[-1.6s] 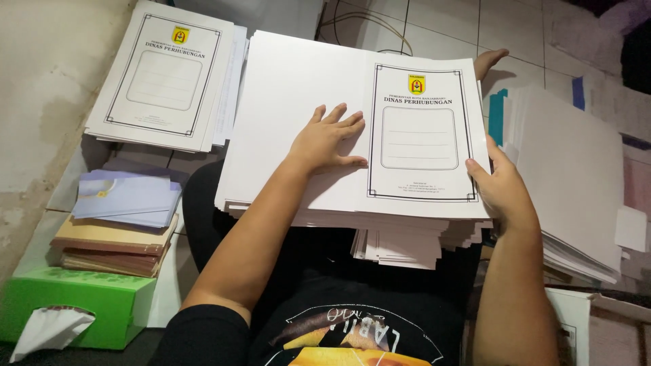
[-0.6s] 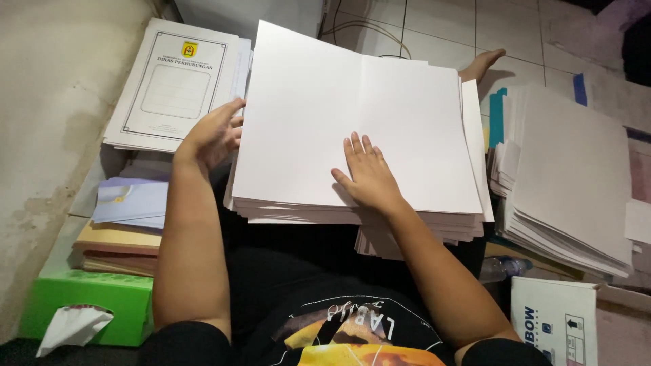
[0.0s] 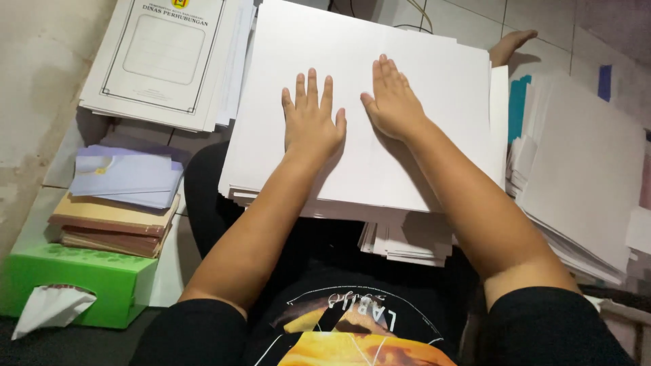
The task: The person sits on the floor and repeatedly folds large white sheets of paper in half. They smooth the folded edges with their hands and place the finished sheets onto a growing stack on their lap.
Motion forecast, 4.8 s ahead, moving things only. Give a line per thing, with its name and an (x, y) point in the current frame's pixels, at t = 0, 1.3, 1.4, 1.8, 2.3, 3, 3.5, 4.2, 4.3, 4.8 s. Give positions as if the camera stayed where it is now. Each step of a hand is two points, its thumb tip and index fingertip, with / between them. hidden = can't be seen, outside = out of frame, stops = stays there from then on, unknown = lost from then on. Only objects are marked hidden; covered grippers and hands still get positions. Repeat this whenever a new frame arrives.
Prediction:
left hand: (341, 109)/(327, 76) (347, 113)/(326, 82) (347, 113)/(326, 82) (348, 113)/(326, 80) (373, 166)/(378, 138) (376, 67)/(374, 38) (339, 92)/(334, 57) (333, 91)/(331, 61) (341, 93)/(339, 65) (383, 144)/(380, 117)
right hand: (363, 94)/(376, 61) (397, 77)/(424, 59) (372, 64)/(387, 41) (362, 105)/(369, 73) (420, 167)/(447, 143) (421, 169)/(445, 140) (355, 149)/(359, 112) (450, 82)/(485, 77) (453, 103)/(488, 97) (452, 107)/(487, 100)

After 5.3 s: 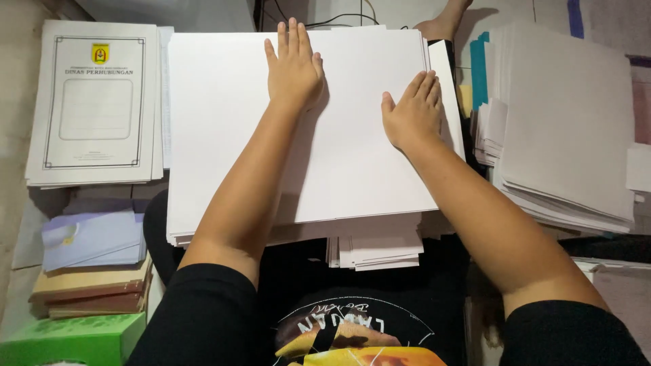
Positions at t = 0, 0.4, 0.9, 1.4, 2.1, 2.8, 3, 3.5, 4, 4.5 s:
white printed paper folder: (96, 104) (96, 104) (96, 104) (96, 104) (96, 104) (96, 104) (96, 104) (96, 104) (100, 111) (92, 133)
left hand: (316, 55)/(300, 27) (319, 165)/(315, 133) (313, 182)/(303, 149) (315, 181)/(302, 146) (321, 62)/(306, 34) (296, 173)/(290, 141) (268, 172)/(275, 151) (177, 143)/(144, 138) (157, 158)/(146, 163) (161, 175)/(128, 136)
right hand: (388, 94)/(426, 73) (385, 96)/(421, 79) (299, 121)/(303, 87) (361, 60)/(386, 36) (391, 77)/(422, 55) (340, 109)/(351, 73) (271, 143)/(262, 103) (207, 147)/(203, 104) (205, 149)/(209, 106) (206, 144)/(207, 109)

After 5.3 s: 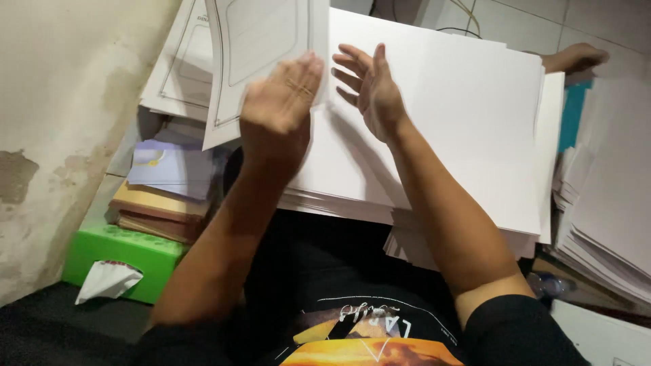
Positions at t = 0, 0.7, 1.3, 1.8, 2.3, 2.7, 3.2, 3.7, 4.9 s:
white printed paper folder: (267, 56) (498, 128) (482, 133) (476, 133) (479, 129) (476, 129) (490, 113) (412, 120) (408, 115)
left hand: (302, 83)/(320, 63) (413, 128)/(414, 95) (420, 132)/(418, 94) (420, 134)/(419, 95) (420, 138)/(420, 94) (417, 141)/(420, 100) (415, 131)/(422, 101) (354, 65)/(385, 49) (390, 92)/(397, 66)
right hand: (378, 52)/(339, 51) (532, 181)/(542, 149) (517, 184)/(535, 152) (517, 181)/(542, 148) (523, 179)/(559, 145) (517, 178)/(548, 142) (531, 128)/(509, 112) (395, 145)/(407, 120) (400, 66)/(414, 39)

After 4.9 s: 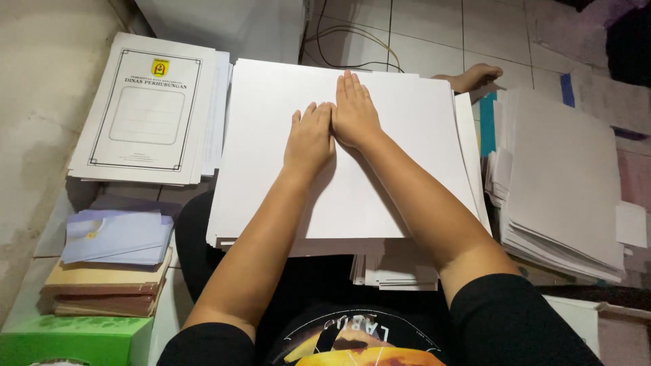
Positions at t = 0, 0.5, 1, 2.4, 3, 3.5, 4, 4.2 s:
left hand: (328, 133)/(330, 109) (332, 134)/(331, 111) (328, 131)/(329, 106) (325, 128)/(323, 105) (322, 131)/(324, 110) (314, 130)/(319, 113) (359, 189)/(353, 159) (363, 135)/(355, 108)
right hand: (333, 108)/(341, 83) (338, 151)/(347, 121) (334, 100)/(349, 76) (333, 206)/(345, 171) (332, 122)/(344, 93) (373, 114)/(381, 92) (397, 142)/(411, 115) (399, 142)/(413, 115)

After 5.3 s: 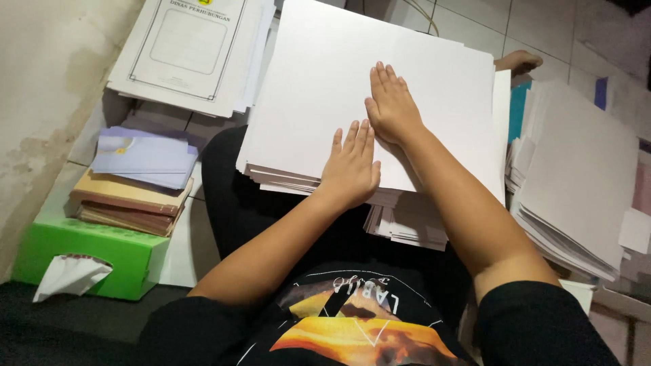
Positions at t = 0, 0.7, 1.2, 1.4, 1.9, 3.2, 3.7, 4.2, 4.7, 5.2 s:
white printed paper folder: (186, 41) (186, 41) (186, 41) (186, 41) (186, 41) (267, 8) (455, 119) (447, 118) (442, 120) (451, 110)
left hand: (378, 163)/(372, 130) (407, 95)/(395, 61) (402, 72)/(397, 41) (387, 117)/(385, 89) (330, 148)/(331, 128) (294, 72)/(294, 84) (390, 104)/(398, 91) (393, 135)/(391, 97) (393, 144)/(391, 96) (393, 145)/(391, 97)
right hand: (370, 99)/(376, 72) (452, 148)/(471, 125) (448, 148)/(466, 123) (433, 141)/(451, 114) (323, 113)/(327, 79) (334, 60)/(315, 47) (496, 158)/(521, 121) (486, 162)/(511, 128) (483, 163)/(507, 132) (534, 122)/(495, 104)

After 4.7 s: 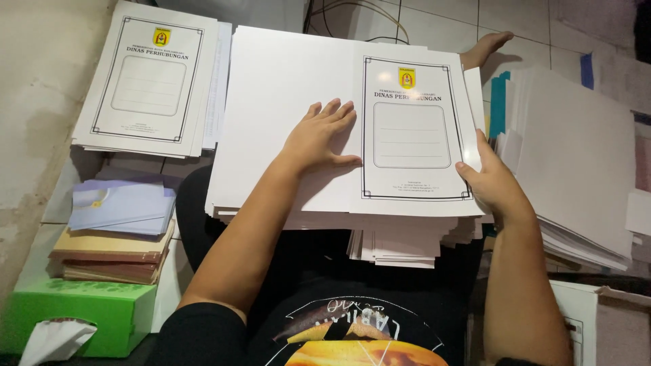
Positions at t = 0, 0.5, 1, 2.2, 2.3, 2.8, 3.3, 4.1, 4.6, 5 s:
white printed paper folder: (413, 130) (418, 121) (358, 124) (348, 124) stops
left hand: (364, 163)/(357, 113) (365, 163)/(357, 114) (322, 115)/(325, 94) (327, 133)/(314, 109) (327, 133)/(314, 108) (329, 135)/(313, 107) (326, 134)/(310, 104) (360, 145)/(361, 119) (356, 64)/(345, 39) (332, 117)/(329, 93)
right hand: (459, 171)/(481, 135) (502, 126)/(460, 111) (358, 177)/(356, 139) (342, 79)/(349, 56) (343, 70)/(351, 48) (345, 142)/(350, 112) (345, 71)/(350, 44) (380, 164)/(402, 138) (381, 167)/(403, 135) (364, 178)/(378, 146)

